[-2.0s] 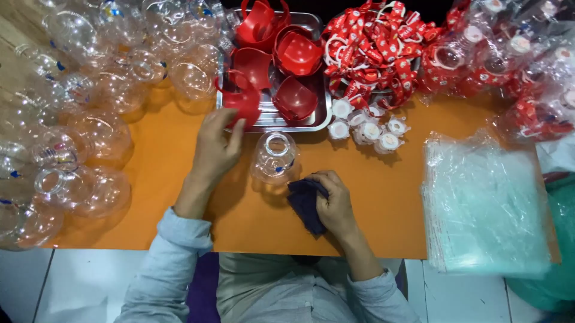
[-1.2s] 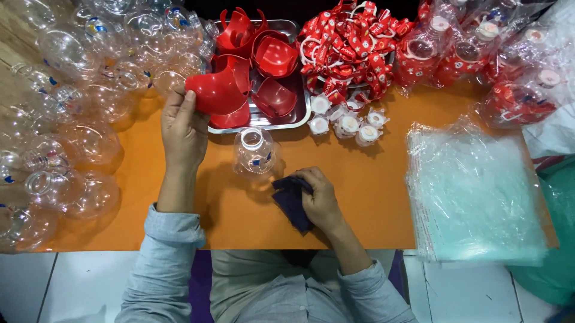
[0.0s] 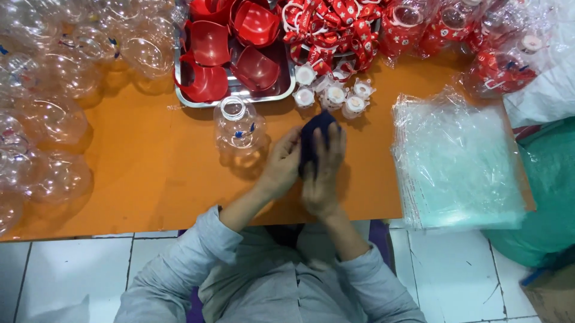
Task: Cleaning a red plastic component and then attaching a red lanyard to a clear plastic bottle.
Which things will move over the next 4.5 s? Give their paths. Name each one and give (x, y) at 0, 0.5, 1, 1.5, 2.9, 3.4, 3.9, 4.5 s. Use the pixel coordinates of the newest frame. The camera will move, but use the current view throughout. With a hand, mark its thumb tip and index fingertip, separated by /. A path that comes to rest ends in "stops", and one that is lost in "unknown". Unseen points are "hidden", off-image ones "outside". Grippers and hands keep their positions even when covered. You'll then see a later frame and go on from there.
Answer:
red plastic holder shell: (303, 126) (315, 129) (305, 145) (295, 132) (295, 134) (296, 136) (296, 139) (293, 132)
navy blue cloth: (316, 141) (339, 130) (309, 139) (306, 124) (298, 124) (294, 121) (294, 122) (290, 129)
left hand: (304, 133)/(316, 130) (312, 128)/(302, 109) (299, 104)/(316, 110) (287, 102)/(303, 112) (288, 104)/(304, 112) (288, 99)/(303, 105) (288, 106)/(302, 111) (287, 98)/(302, 108)
right hand: (314, 158)/(316, 129) (344, 116)/(330, 129) (298, 130)/(295, 125) (302, 128)/(316, 128) (304, 120)/(304, 113) (298, 120)/(292, 109) (295, 124)/(291, 110) (290, 130)/(281, 127)

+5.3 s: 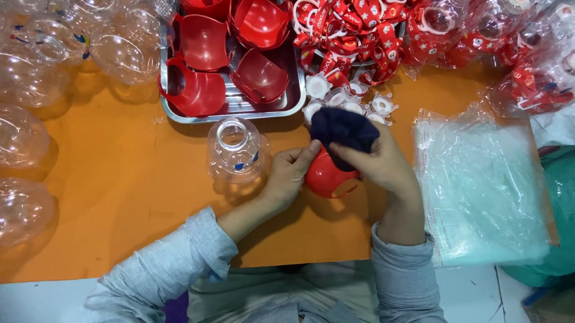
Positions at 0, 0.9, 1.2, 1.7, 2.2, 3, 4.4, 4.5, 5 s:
red plastic holder shell: (330, 176) (332, 162) (333, 157) (319, 167) (322, 171) (336, 162) (326, 158) (326, 161) (329, 181)
navy blue cloth: (343, 134) (320, 150) (328, 171) (346, 162) (345, 155) (329, 187) (328, 179) (331, 183) (348, 212)
left hand: (316, 143)/(318, 164) (313, 157)/(317, 169) (316, 149)/(317, 160) (311, 143)/(320, 152) (314, 143)/(323, 153) (317, 151)/(322, 160) (311, 151)/(316, 159) (310, 151)/(320, 157) (319, 153)/(321, 162)
right hand: (332, 150)/(328, 130) (323, 163)/(326, 143) (312, 204)/(305, 169) (322, 179)/(344, 151) (340, 171)/(350, 141) (309, 212)/(310, 181) (313, 206)/(315, 177) (314, 205)/(320, 177) (330, 206)/(347, 183)

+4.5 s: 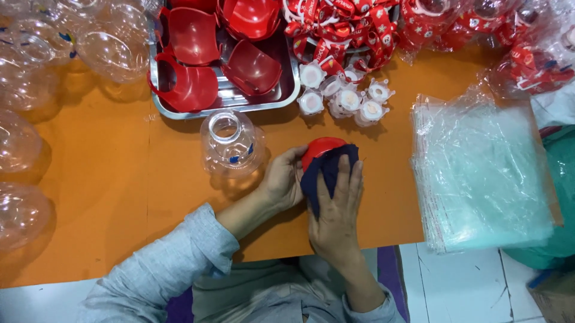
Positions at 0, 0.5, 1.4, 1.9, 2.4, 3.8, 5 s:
red plastic holder shell: (322, 153) (326, 172) (330, 174) (316, 169) (313, 189) (314, 185) (313, 184)
navy blue cloth: (328, 174) (346, 203) (338, 200) (376, 222) (326, 174) (320, 174) (323, 181)
left hand: (306, 143)/(315, 149) (314, 144)/(317, 154) (319, 148)/(327, 162) (308, 138)/(332, 151) (312, 139)/(336, 146) (318, 143)/(336, 156) (331, 158)/(337, 169)
right hand: (311, 198)/(316, 169) (327, 197)/(343, 174) (320, 193)/(336, 183) (369, 224)/(369, 202) (320, 187)/(338, 162) (309, 184)/(311, 174) (309, 190)/(305, 186)

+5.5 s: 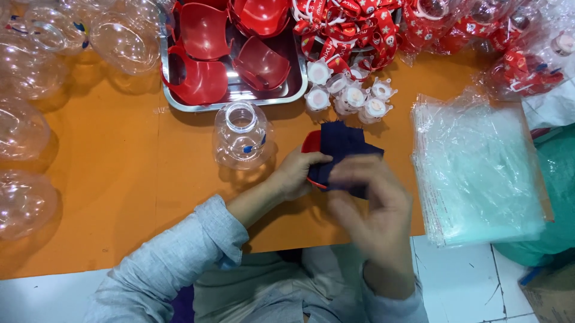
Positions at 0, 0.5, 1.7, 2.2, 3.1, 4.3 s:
red plastic holder shell: (314, 154) (315, 156) (318, 170) (317, 177) (333, 153) (340, 149)
navy blue cloth: (344, 154) (347, 160) (323, 161) (319, 172) (319, 176) (395, 131)
left hand: (333, 156)/(329, 154) (338, 153)/(334, 150) (313, 133)/(333, 151) (314, 138)/(333, 155) (314, 130)/(322, 146) (321, 132)/(335, 141)

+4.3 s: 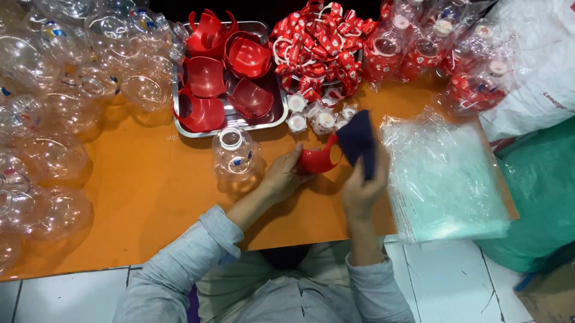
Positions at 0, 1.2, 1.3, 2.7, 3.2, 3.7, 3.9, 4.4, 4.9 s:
red plastic holder shell: (318, 159) hidden hidden (309, 142) (291, 154) (296, 158) (298, 160) (304, 166) (310, 177)
navy blue cloth: (358, 142) (304, 142) (303, 145) (284, 143) (299, 150) (301, 142) (308, 143) (337, 163) (339, 158)
left hand: (301, 145)/(315, 153) (294, 139)/(298, 157) (292, 129)/(296, 150) (284, 140)/(296, 147) (288, 141)/(302, 149) (289, 140)/(294, 150) (292, 142)/(296, 151) (291, 155)/(304, 166) (285, 185)/(307, 185)
right hand: (359, 161)/(367, 152) (303, 165)/(304, 140) (295, 174)/(297, 148) (279, 172)/(276, 151) (285, 184)/(285, 160) (291, 175)/(288, 153) (297, 174)/(298, 150) (349, 158)/(347, 154) (328, 175)/(311, 170)

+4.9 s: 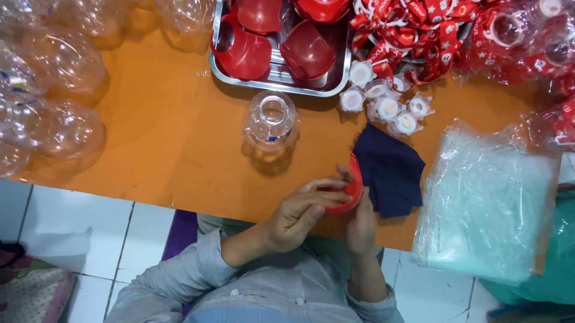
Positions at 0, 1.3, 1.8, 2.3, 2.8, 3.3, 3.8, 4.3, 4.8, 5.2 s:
red plastic holder shell: (349, 188) (317, 170) (321, 167) (327, 156) (309, 158) (308, 152) (316, 144) (322, 149) (308, 158) (308, 158)
clear plastic bottle: (270, 120) (294, 138) (298, 143) (302, 142) (297, 140) (309, 146) (317, 138) (324, 141) (310, 149) (309, 141)
left hand: (321, 203)/(345, 208) (284, 169)/(294, 105) (303, 173)/(302, 116) (318, 182)/(310, 118) (301, 143)/(303, 112) (315, 172)/(303, 108) (315, 174)/(303, 111) (311, 180)/(301, 131) (307, 180)/(308, 126) (313, 174)/(307, 126)
right hand: (367, 187)/(349, 170) (333, 158)/(326, 166) (329, 143)/(325, 156) (326, 132)/(324, 138) (335, 126)/(324, 118) (370, 139)/(351, 108) (282, 171)/(337, 122) (307, 170)/(343, 125) (286, 181)/(326, 130) (287, 175)/(326, 129)

